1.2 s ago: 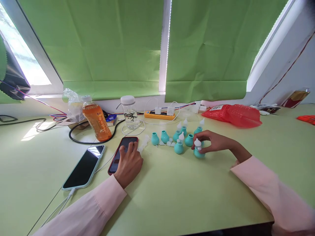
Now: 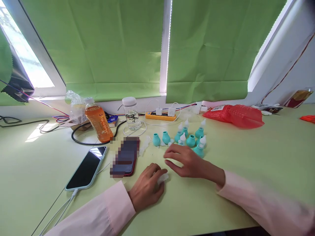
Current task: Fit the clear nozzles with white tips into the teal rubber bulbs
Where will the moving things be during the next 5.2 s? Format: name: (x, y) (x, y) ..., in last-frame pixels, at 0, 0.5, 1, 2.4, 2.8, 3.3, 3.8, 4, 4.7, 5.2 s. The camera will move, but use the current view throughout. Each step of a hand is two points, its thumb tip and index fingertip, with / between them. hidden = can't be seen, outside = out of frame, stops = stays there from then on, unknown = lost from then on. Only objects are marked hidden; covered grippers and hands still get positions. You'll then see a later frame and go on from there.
clear plastic nozzle: (163, 178) (159, 167) (160, 168) (159, 168) (159, 168) (159, 168) (159, 168) (159, 168) (159, 168) (162, 172)
left hand: (161, 183)/(168, 174) (158, 173)/(159, 161) (163, 172)/(160, 165) (160, 168)/(156, 164) (160, 168)/(156, 165) (160, 169)/(156, 165) (159, 168)/(155, 164) (159, 168)/(155, 164) (160, 168)/(156, 164) (163, 174)/(158, 168)
right hand: (169, 160)/(165, 158) (158, 157)/(158, 159) (166, 171)/(162, 169) (166, 176)/(157, 165) (166, 177)/(158, 166) (167, 177)/(158, 166) (168, 177)/(159, 166) (168, 176)/(159, 167) (168, 177)/(160, 164) (165, 178)/(160, 167)

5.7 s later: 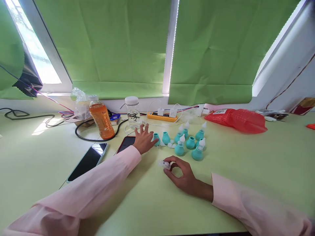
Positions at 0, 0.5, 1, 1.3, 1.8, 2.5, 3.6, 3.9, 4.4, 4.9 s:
teal rubber bulb: (156, 140) (155, 162) (156, 173) (157, 177) (158, 178) (158, 176) (148, 167) (149, 170) (150, 174) (149, 173)
clear plastic nozzle: (165, 165) (172, 163) (168, 169) (167, 173) (167, 174) (166, 169) (153, 161) (156, 164) (157, 169) (155, 168)
white cone tip: hidden hidden hidden hidden hidden hidden (160, 150) (162, 161) stops
left hand: (158, 139)/(154, 134) (161, 163)/(162, 158) (164, 177)/(162, 170) (163, 180)/(161, 178) (163, 181)/(160, 179) (164, 179)/(165, 171) (156, 163)/(155, 168) (160, 168)/(160, 167) (161, 172)/(162, 171) (160, 170)/(162, 169)
right hand: (167, 170)/(165, 163) (173, 169)/(172, 161) (171, 173)/(167, 165) (172, 178)/(166, 171) (169, 180)/(166, 175) (166, 173)/(163, 165) (163, 152)/(158, 149) (165, 165)/(162, 157) (164, 170)/(161, 163) (161, 169)/(161, 161)

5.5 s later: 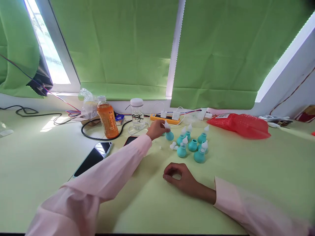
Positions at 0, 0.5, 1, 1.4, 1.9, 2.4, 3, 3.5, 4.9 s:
teal rubber bulb: (159, 133) (159, 133) (162, 131) (166, 159) (169, 162) (173, 160) (176, 160) (174, 159) (163, 154)
clear plastic nozzle: (167, 129) (174, 129) stops
white cone tip: (166, 125) (175, 126) stops
left hand: (170, 129)/(167, 129) (169, 133)/(169, 124) (163, 135)/(162, 127) (169, 161)/(168, 156) (152, 142)/(157, 140) (160, 147)/(164, 146) (163, 148)/(162, 149) (165, 154)/(165, 155) (169, 172)/(167, 157)
right hand: (166, 177)/(166, 177) (166, 178)/(166, 179) (169, 172)/(167, 173) (168, 168)/(167, 154) (169, 169)/(168, 158) (172, 165)/(173, 153) (174, 166)/(176, 153) (175, 164)/(178, 152) (172, 171)/(170, 168)

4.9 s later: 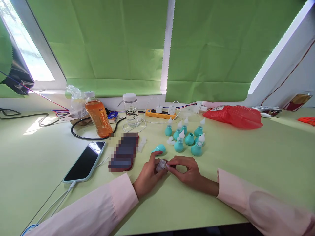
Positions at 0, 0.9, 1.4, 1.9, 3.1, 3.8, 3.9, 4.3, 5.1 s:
left hand: (166, 169)/(164, 154) (171, 170)/(167, 153) (170, 169)/(167, 153) (170, 168)/(169, 154) (170, 168)/(166, 164) (169, 167)/(164, 162) (169, 168)/(164, 163) (168, 164)/(162, 165) (166, 166)/(164, 157)
right hand: (170, 168)/(167, 166) (168, 169)/(162, 165) (169, 169)/(160, 164) (168, 171)/(161, 162) (169, 168)/(165, 159) (168, 168)/(166, 160) (168, 168)/(166, 161) (170, 168)/(166, 158) (167, 158)/(163, 148)

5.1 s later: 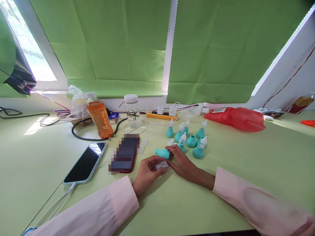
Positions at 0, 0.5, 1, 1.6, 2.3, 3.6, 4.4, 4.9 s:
teal rubber bulb: (164, 153) (176, 159) (177, 163) (180, 163) (181, 167) (180, 165) (183, 167) (181, 168)
clear plastic nozzle: (162, 165) (158, 161) (160, 161) (166, 161) (168, 167) (168, 165) (171, 163) (168, 161)
white cone tip: hidden hidden hidden hidden hidden hidden (160, 143) (162, 155)
left hand: (168, 169)/(166, 160) (163, 160)/(162, 151) (165, 164)/(162, 158) (166, 161)/(165, 160) (171, 171)/(171, 168) (157, 154)/(160, 145) (162, 148)/(166, 145) (165, 158)/(166, 156)
right hand: (168, 161)/(164, 150) (181, 167)/(177, 158) (181, 170)/(175, 159) (177, 168)/(175, 159) (177, 168)/(174, 164) (172, 173)/(172, 167) (175, 173)/(175, 171) (172, 169)/(171, 169)

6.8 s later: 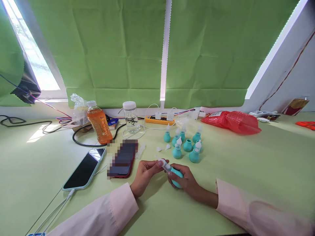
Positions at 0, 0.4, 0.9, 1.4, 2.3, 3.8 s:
teal rubber bulb: (177, 176) (159, 138) (152, 138) stops
clear plastic nozzle: (167, 167) (156, 126) (152, 131) stops
clear plastic nozzle: (143, 147) (143, 147) (143, 147) hidden hidden (161, 168)
white cone tip: (162, 162) (154, 119) (152, 126) stops
left hand: (163, 163)/(169, 164) (158, 121)/(157, 119) (156, 128)/(154, 124) (145, 149)/(147, 147) (159, 157)/(160, 158) (166, 172)/(165, 162)
right hand: (167, 172)/(169, 176) (168, 174)/(165, 163) (166, 180)/(165, 174) (165, 181)/(165, 176) (167, 174)/(166, 171) (168, 170)/(160, 162)

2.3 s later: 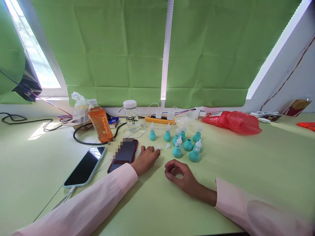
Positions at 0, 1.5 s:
left hand: (159, 156)/(160, 157) (166, 171)/(165, 161)
right hand: (166, 173)/(166, 169) (167, 169)/(160, 161)

